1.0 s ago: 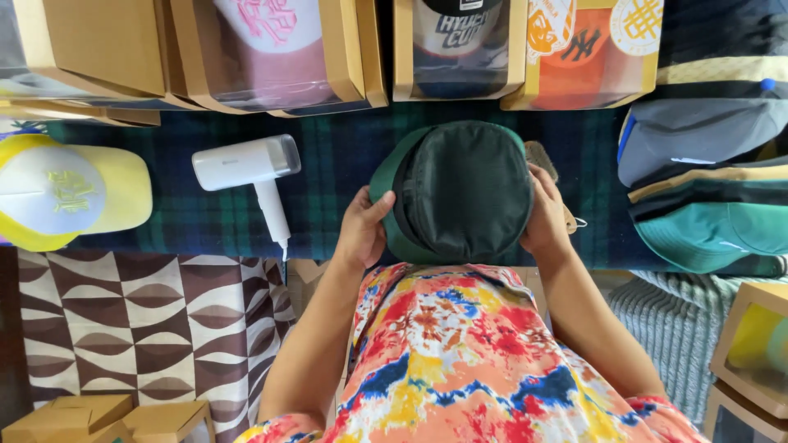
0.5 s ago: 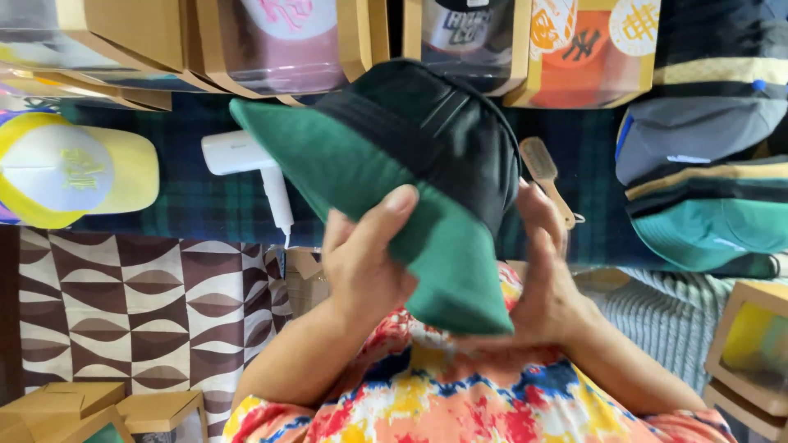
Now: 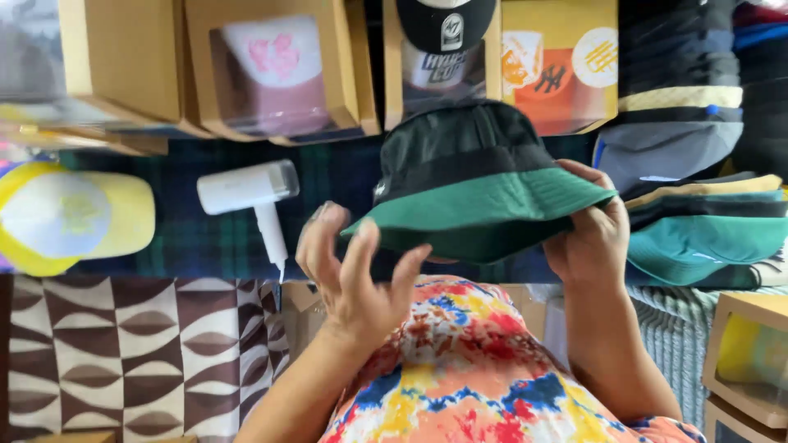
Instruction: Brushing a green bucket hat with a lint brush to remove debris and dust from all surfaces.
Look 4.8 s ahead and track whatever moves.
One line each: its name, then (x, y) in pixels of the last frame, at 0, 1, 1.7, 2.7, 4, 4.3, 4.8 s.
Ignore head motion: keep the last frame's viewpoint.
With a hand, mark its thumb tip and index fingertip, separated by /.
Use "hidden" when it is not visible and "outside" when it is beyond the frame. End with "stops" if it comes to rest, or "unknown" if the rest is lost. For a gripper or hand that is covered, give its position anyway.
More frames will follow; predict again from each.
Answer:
green and black reversible bucket hat: (470, 185) (428, 200) (442, 132) (500, 224) (463, 222) (447, 196) (439, 209)
left hand: (427, 247)/(384, 219) (397, 109)/(409, 113) (371, 179)/(373, 175) (416, 177)/(422, 182) (356, 204)/(367, 216) (373, 207)/(373, 217) (364, 206)/(380, 222)
right hand: (559, 192)/(562, 161) (469, 171)/(482, 129) (511, 173)/(498, 126) (544, 214)/(531, 187) (536, 211)/(517, 206) (515, 184)/(499, 178) (498, 180)/(491, 193)

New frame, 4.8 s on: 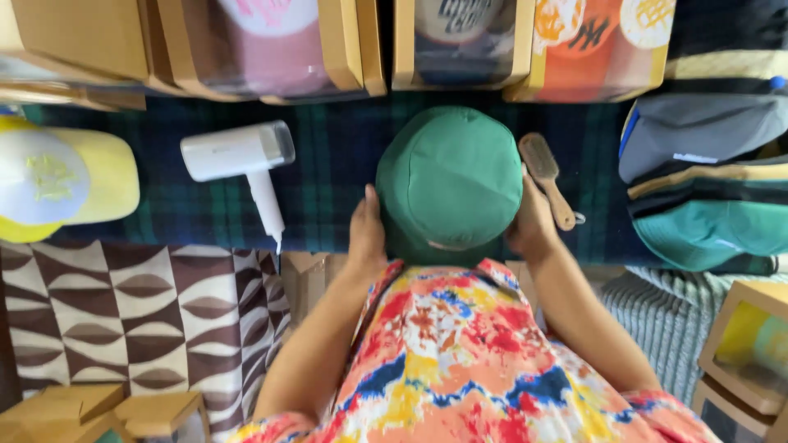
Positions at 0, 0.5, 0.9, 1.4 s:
left hand: (367, 180)/(384, 196) (375, 168)/(380, 175) (395, 133)/(396, 152) (388, 137)/(390, 152)
right hand: (516, 155)/(506, 167) (523, 145)/(499, 158) (478, 119)/(491, 125) (494, 120)/(497, 135)

